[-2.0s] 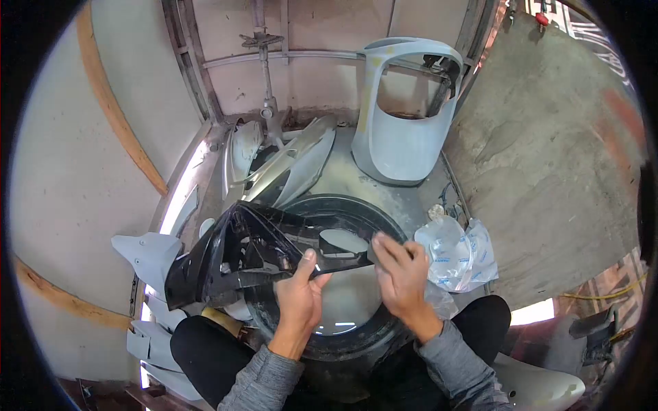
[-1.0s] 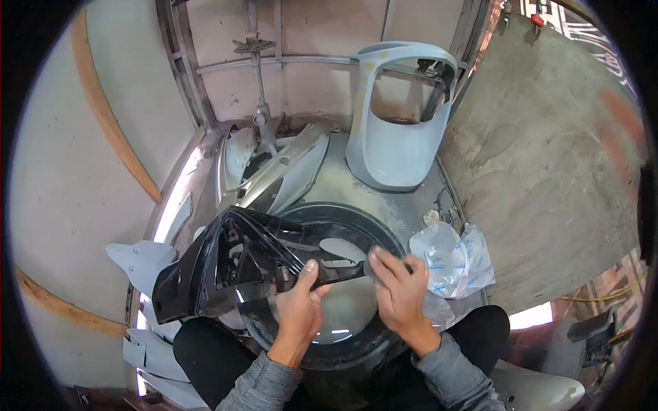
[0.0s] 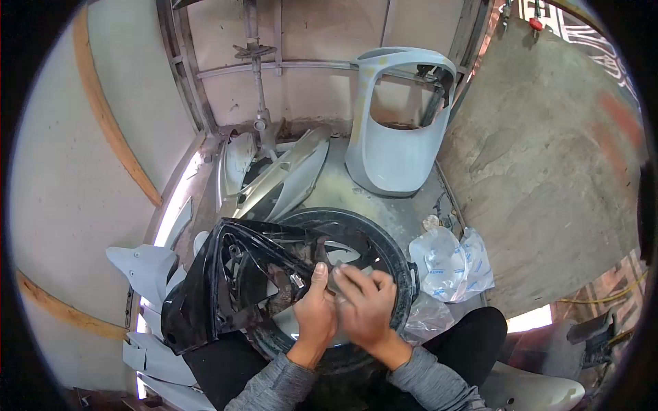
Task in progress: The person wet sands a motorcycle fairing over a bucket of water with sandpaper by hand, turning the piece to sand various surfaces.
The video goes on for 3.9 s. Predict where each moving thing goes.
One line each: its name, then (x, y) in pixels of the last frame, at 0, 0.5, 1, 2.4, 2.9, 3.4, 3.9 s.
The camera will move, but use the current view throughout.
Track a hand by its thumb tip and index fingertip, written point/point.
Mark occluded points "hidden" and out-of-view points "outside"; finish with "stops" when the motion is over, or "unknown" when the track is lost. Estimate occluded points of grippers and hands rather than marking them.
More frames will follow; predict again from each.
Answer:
gray sandpaper sheet: (339, 281) (334, 280) (334, 279) (377, 254) (374, 255) (377, 252) (371, 259)
left hand: (320, 269)/(328, 262) (298, 263)/(320, 251) (298, 261)/(319, 247) (300, 260)/(318, 248) (307, 264)/(323, 252) (295, 268)/(313, 255) (292, 269)/(312, 255)
right hand: (345, 298)/(338, 275) (341, 297)/(333, 273) (342, 298)/(334, 276) (374, 270)/(378, 245) (372, 277)/(368, 254) (378, 273)/(376, 247) (371, 285)/(369, 258)

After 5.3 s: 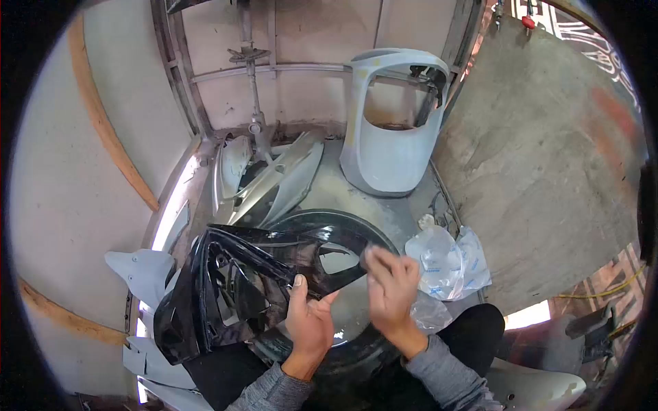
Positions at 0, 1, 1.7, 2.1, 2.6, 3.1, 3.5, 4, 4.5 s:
glossy black motorcycle fairing: (245, 273) (238, 277) (240, 268) (247, 264) (251, 269) (245, 268) (246, 265) (253, 263) (247, 249)
gray sandpaper sheet: (368, 259) (345, 287) (361, 261) (364, 257) (368, 261) (367, 264) (371, 264) (366, 266) (373, 262)
left hand: (295, 276)/(312, 261) (301, 275)/(325, 263) (330, 277)/(341, 274) (327, 269)/(338, 258) (339, 276)/(344, 270) (334, 277)/(338, 270) (339, 273)/(349, 262) (339, 274)/(340, 264) (327, 263)/(333, 258)
right hand: (372, 280)/(368, 254) (352, 297)/(343, 271) (370, 281)/(363, 259) (375, 273)/(369, 257) (368, 277)/(364, 258) (371, 277)/(359, 277) (374, 273)/(364, 272) (367, 280)/(365, 271) (371, 275)/(366, 255)

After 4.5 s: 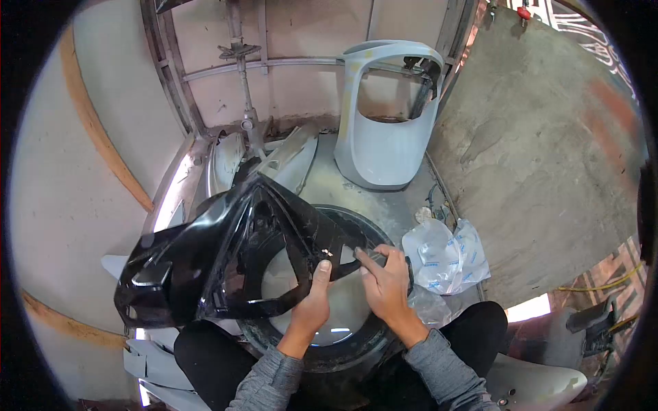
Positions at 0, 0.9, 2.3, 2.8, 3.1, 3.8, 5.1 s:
glossy black motorcycle fairing: (239, 249) (240, 247) (248, 245) (264, 231) (302, 225) (318, 235) (318, 244)
gray sandpaper sheet: (368, 259) (368, 260) (359, 261) (339, 277) (330, 289) (331, 291) (344, 279)
left hand: (320, 261)/(327, 256) (322, 261)/(333, 261) (327, 260)/(337, 256) (320, 261)/(326, 258) (306, 250)/(323, 258) (306, 248)/(331, 258) (328, 295)/(325, 274)
right hand: (366, 272)/(360, 252) (370, 270)/(366, 263) (361, 273)/(360, 262) (340, 296)/(330, 270) (335, 311)/(323, 286) (337, 311)/(326, 296) (337, 289)/(334, 271)

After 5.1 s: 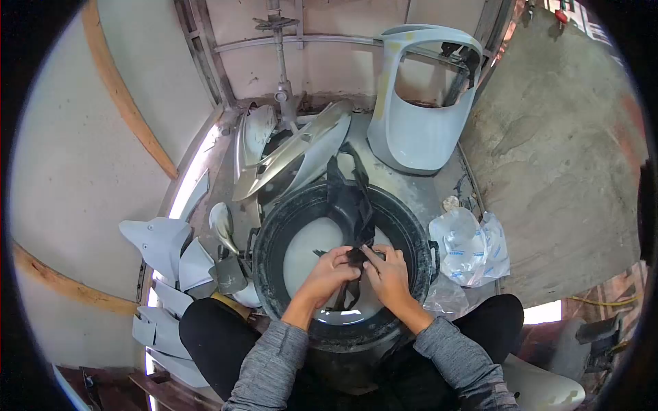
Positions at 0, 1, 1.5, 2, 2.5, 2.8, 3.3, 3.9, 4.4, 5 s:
glossy black motorcycle fairing: (352, 218) (344, 228) (356, 223) (367, 217) (363, 217) (363, 215) (365, 215) (361, 213) (363, 213) (360, 219)
gray sandpaper sheet: (374, 257) (362, 282) (376, 260) (378, 260) (402, 240) (397, 242) (399, 242) (383, 254) (394, 245) (406, 229)
left hand: (357, 271)/(355, 250) (331, 285)/(329, 275) (347, 285)/(347, 277) (360, 280)/(363, 264) (359, 290)/(362, 255) (363, 282)/(362, 252) (372, 283)/(369, 253) (377, 288)/(371, 254) (360, 285)/(359, 252) (342, 294)/(349, 258)
right hand: (366, 266)/(364, 248) (361, 275)/(359, 270) (375, 259)/(371, 251) (381, 275)/(368, 257) (390, 256)/(381, 237) (385, 260)/(373, 243) (386, 261)/(376, 244) (371, 274)/(357, 263) (386, 262)/(372, 249) (405, 236)/(391, 222)

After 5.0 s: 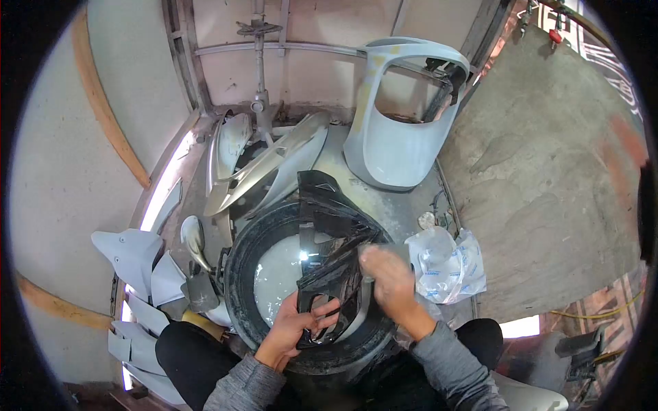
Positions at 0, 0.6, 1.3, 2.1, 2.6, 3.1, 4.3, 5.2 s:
glossy black motorcycle fairing: (334, 247) (337, 248) (338, 255) (338, 254) (342, 255) (338, 245) (330, 229) (328, 230)
gray sandpaper sheet: (382, 258) (386, 248) (391, 247) (399, 246) (401, 250) (388, 255) (401, 273) (380, 293)
left hand: (316, 324)/(322, 286) (312, 330)/(322, 292) (306, 334)/(323, 300) (299, 330)/(320, 295) (308, 328)/(326, 292) (305, 325)/(320, 285) (309, 324)/(316, 272) (322, 321)/(324, 274)
right hand: (381, 265)/(366, 251) (386, 266)/(372, 250) (398, 255)/(384, 242) (394, 255)/(382, 244) (398, 258)/(384, 246) (390, 265)/(376, 251) (389, 293)/(374, 280) (364, 312)/(348, 301)

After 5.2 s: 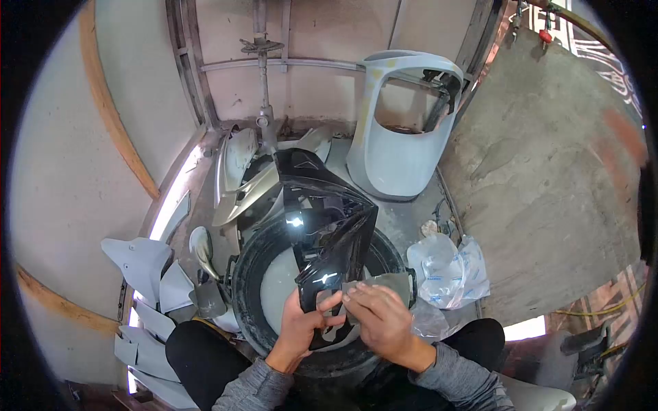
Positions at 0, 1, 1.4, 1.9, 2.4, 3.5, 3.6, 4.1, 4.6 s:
glossy black motorcycle fairing: (329, 234) (348, 239) (345, 239) (343, 249) (346, 249) (345, 253) (344, 248) (335, 236) (334, 237)
gray sandpaper sheet: (378, 291) (405, 235) (400, 265) (397, 264) (395, 263) (397, 258) (375, 277) (355, 283) (347, 287)
left hand: (324, 319)/(326, 276) (327, 329)/(334, 288) (320, 330)/(329, 286) (310, 330)/(323, 291) (316, 331)/(329, 292) (318, 331)/(330, 292) (318, 329)/(330, 289) (337, 322)/(339, 284) (341, 324)/(341, 280)
right hand: (364, 309)/(348, 298) (403, 254)/(394, 236) (389, 279)/(376, 267) (394, 277)/(376, 266) (388, 278)/(379, 258) (394, 273)/(379, 255) (373, 296)/(354, 284) (346, 312)/(329, 300) (342, 313)/(319, 305)

